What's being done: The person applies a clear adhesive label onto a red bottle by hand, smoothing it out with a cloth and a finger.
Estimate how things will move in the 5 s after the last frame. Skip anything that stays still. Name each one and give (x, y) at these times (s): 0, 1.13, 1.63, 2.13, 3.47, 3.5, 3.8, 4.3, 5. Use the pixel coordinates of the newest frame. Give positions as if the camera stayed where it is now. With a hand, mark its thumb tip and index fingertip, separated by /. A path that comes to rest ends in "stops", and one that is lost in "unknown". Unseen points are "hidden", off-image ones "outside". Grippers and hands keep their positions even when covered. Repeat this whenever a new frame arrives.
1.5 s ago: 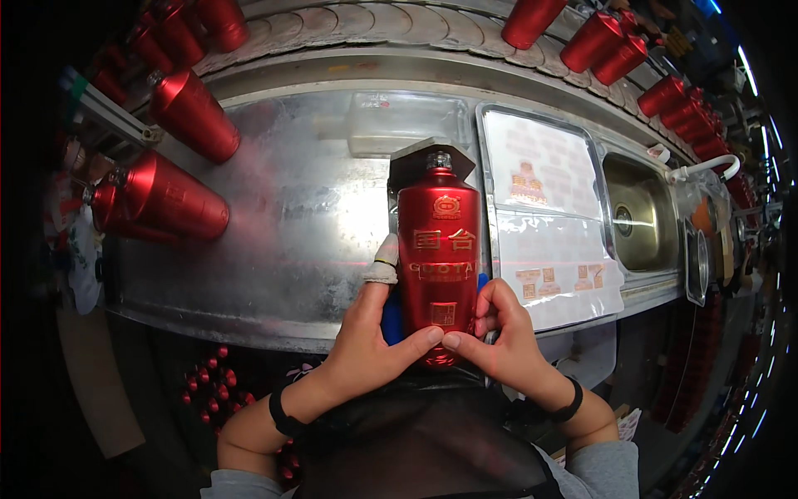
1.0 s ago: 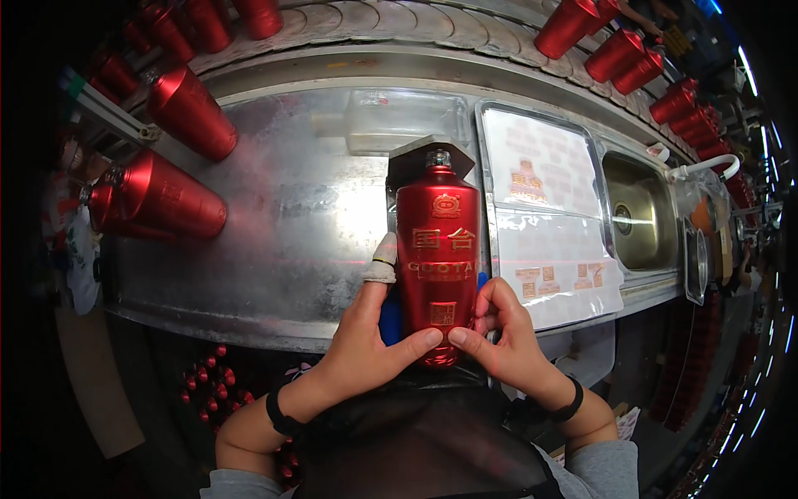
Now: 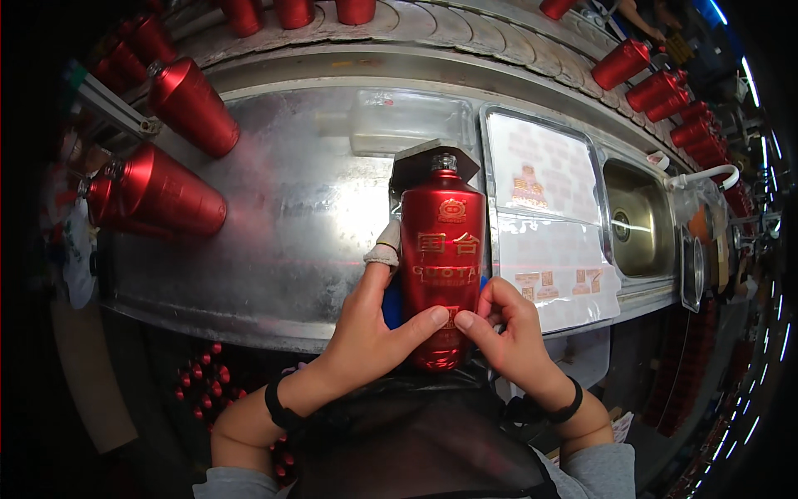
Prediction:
left hand: (442, 312)/(403, 227) (433, 339)/(397, 252) (440, 332)/(403, 245) (450, 319)/(419, 244) (443, 348)/(405, 251) (442, 347)/(405, 251) (445, 340)/(404, 245) stops
right hand: (452, 319)/(483, 318) (455, 339)/(484, 326) (451, 329)/(487, 322) (455, 320)/(488, 321) (448, 344)/(486, 324) (448, 344)/(486, 325) (449, 339)/(485, 325) (450, 320)/(490, 316) (449, 327)/(489, 314)

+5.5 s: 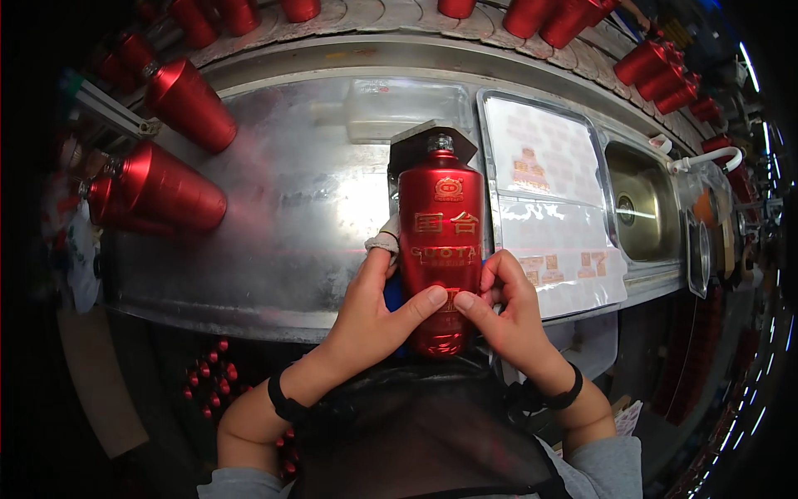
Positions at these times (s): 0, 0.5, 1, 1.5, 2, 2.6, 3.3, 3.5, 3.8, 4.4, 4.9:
dark blue scraper card: hidden hidden hidden (540, 287) (486, 283) (445, 359) (520, 305) (502, 315) (517, 320) (506, 322) (506, 311)
left hand: (445, 293)/(414, 222) (438, 304)/(398, 220) (434, 319)/(396, 230) (432, 323)/(392, 234) (434, 326)/(396, 237) (415, 308)/(395, 240) (421, 328)/(399, 249) (430, 337)/(432, 289) (441, 350)/(448, 320) (420, 369)/(421, 324) (434, 355)/(441, 323)
right hand: (452, 300)/(488, 290) (456, 308)/(487, 289) (460, 315)/(487, 291) (545, 235)/(539, 247) (479, 299)/(482, 274) (465, 378)/(440, 364) (503, 310)/(518, 298) (496, 320)/(512, 304) (506, 318)/(520, 306) (500, 318)/(515, 308) (491, 319)/(510, 300)

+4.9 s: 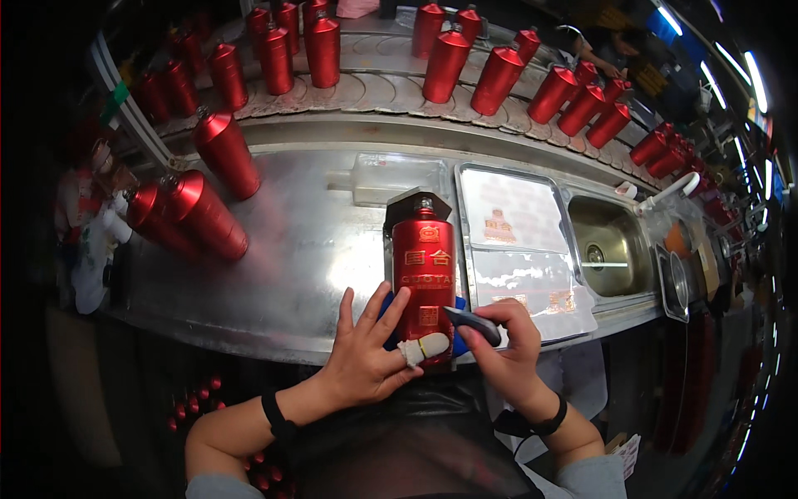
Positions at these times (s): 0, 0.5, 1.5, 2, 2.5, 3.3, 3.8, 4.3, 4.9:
red bottle: (424, 278) (418, 274) (413, 285) (304, 389) (191, 456) hidden hidden hidden hidden
dark blue scraper card: (474, 324) (433, 345) hidden hidden hidden hidden hidden hidden hidden
left hand: (419, 370)/(424, 345) (385, 362)/(373, 308) (395, 201)/(397, 201) (203, 311)/(210, 285) (179, 448)/(173, 453) (210, 357)/(227, 359) (216, 356)/(226, 359) (204, 373)/(203, 381) (202, 386)/(205, 389)
right hand: (463, 333)/(476, 315) (445, 365)/(436, 357) (422, 353)/(449, 291) (385, 427)/(348, 372) (386, 320)/(372, 254) (452, 245)/(461, 204) (476, 245)/(466, 208) (486, 242)/(477, 207) (490, 229)/(485, 193)

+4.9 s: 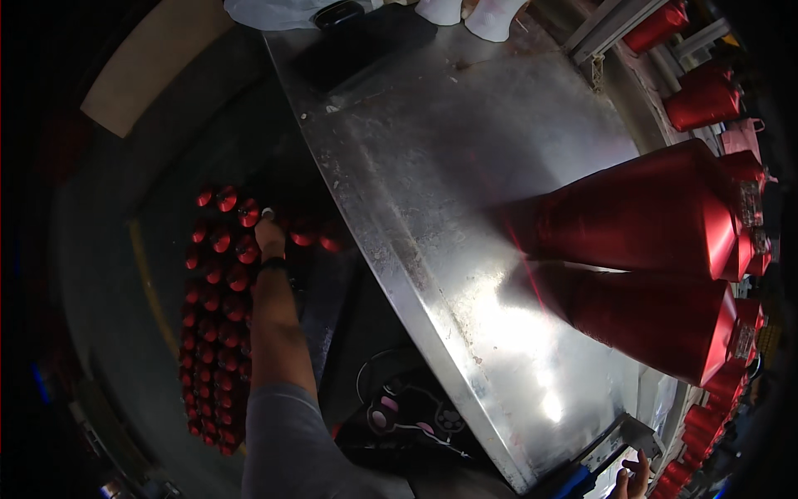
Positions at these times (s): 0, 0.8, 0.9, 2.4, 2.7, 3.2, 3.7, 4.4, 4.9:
red bottle: (655, 322) (655, 322) (655, 322) (655, 322) (655, 322) (641, 291) (611, 496) (583, 464) (582, 453)
left hand: (276, 214)/(274, 215) (269, 213)/(267, 216) (270, 214)/(268, 216) (238, 186)/(234, 147) (683, 261)/(695, 166) (645, 229)/(663, 143) (663, 468)/(662, 437) (620, 454)/(620, 427) (622, 448)/(622, 419)
right hand: (623, 473)/(644, 456) (624, 471)/(642, 452) (624, 471)/(641, 451) (595, 482)/(614, 466) outside/(604, 481) (581, 495)/(599, 476) outside/(628, 498) outside/(602, 478) (535, 497)/(604, 472)

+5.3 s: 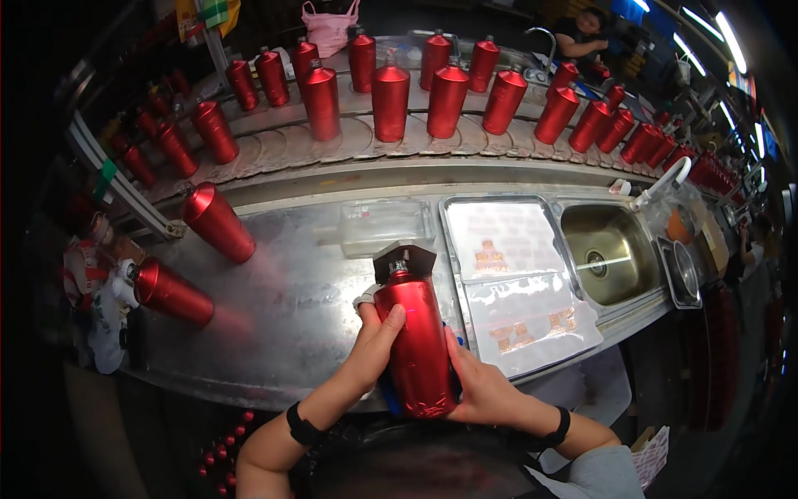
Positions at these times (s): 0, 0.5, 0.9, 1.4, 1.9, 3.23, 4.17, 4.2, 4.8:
red bottle: (415, 339) (399, 330) (390, 328) (381, 328) (376, 329) (339, 318) (272, 307) (269, 306) (237, 296)
dark blue scraper card: hidden hidden hidden (490, 264) (474, 240) (437, 234) (483, 222) (495, 233) (454, 278)
white backing paper sheet: (503, 237) (503, 237) (503, 237) (476, 237) (471, 238) (435, 237) (457, 191) (470, 197) (525, 448)
clear label with gold lettering: (490, 257) (490, 257) (490, 257) (464, 259) (453, 244) (416, 223) (489, 154) (503, 159) (548, 461)
left hand: (398, 302)/(390, 292) (366, 298)/(360, 279) (391, 299)/(377, 276) (368, 309)/(370, 285) (363, 315)/(361, 285) (325, 305)/(333, 282) (249, 288)/(269, 277) (247, 287)/(267, 277) (211, 274)/(238, 262)
right hand: (434, 410)/(450, 325) (420, 400)/(416, 330) (441, 355)/(436, 322) (468, 247)/(470, 225) (448, 229)/(439, 204) (424, 208)/(425, 205) (501, 159)/(502, 154) (515, 166)/(516, 160) (558, 470)/(560, 469)

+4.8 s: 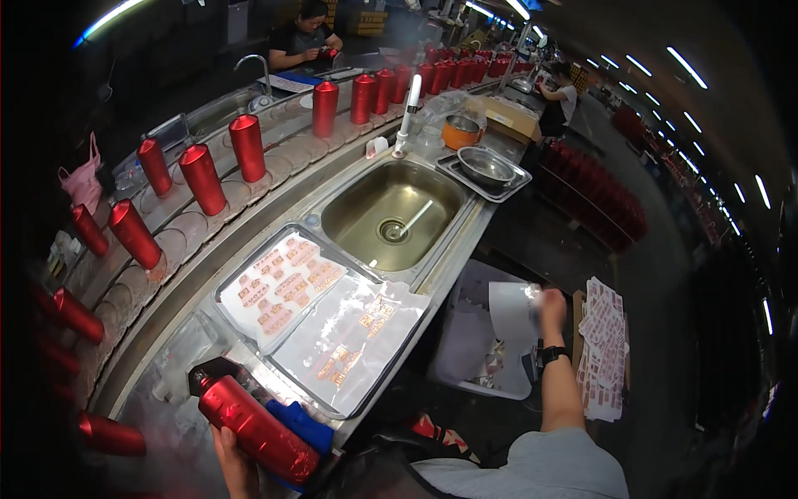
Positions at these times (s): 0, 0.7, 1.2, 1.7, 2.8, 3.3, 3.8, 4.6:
red bottle: (257, 428) (229, 438) (237, 419) (240, 419) (237, 425) (229, 424) stops
dark blue scraper card: (417, 226) (410, 278) (398, 251) (325, 313) (233, 396) hidden hidden hidden
clear label with gold lettering: (534, 301) (380, 252) (366, 246) (268, 308) (196, 424) (205, 416) (198, 415) (197, 416)
left hand: (222, 429)/(220, 399) (198, 439)/(202, 415) (214, 421)/(212, 396) (224, 417)/(210, 397) (227, 424)/(210, 408) (219, 427)/(204, 408) stops
right hand: (546, 293)/(546, 293) (387, 242)/(386, 236) (380, 243)/(382, 239) (290, 297)/(288, 291) (203, 400)/(195, 391) (232, 405)/(235, 386) (216, 402)/(221, 380) (202, 393)/(207, 373)

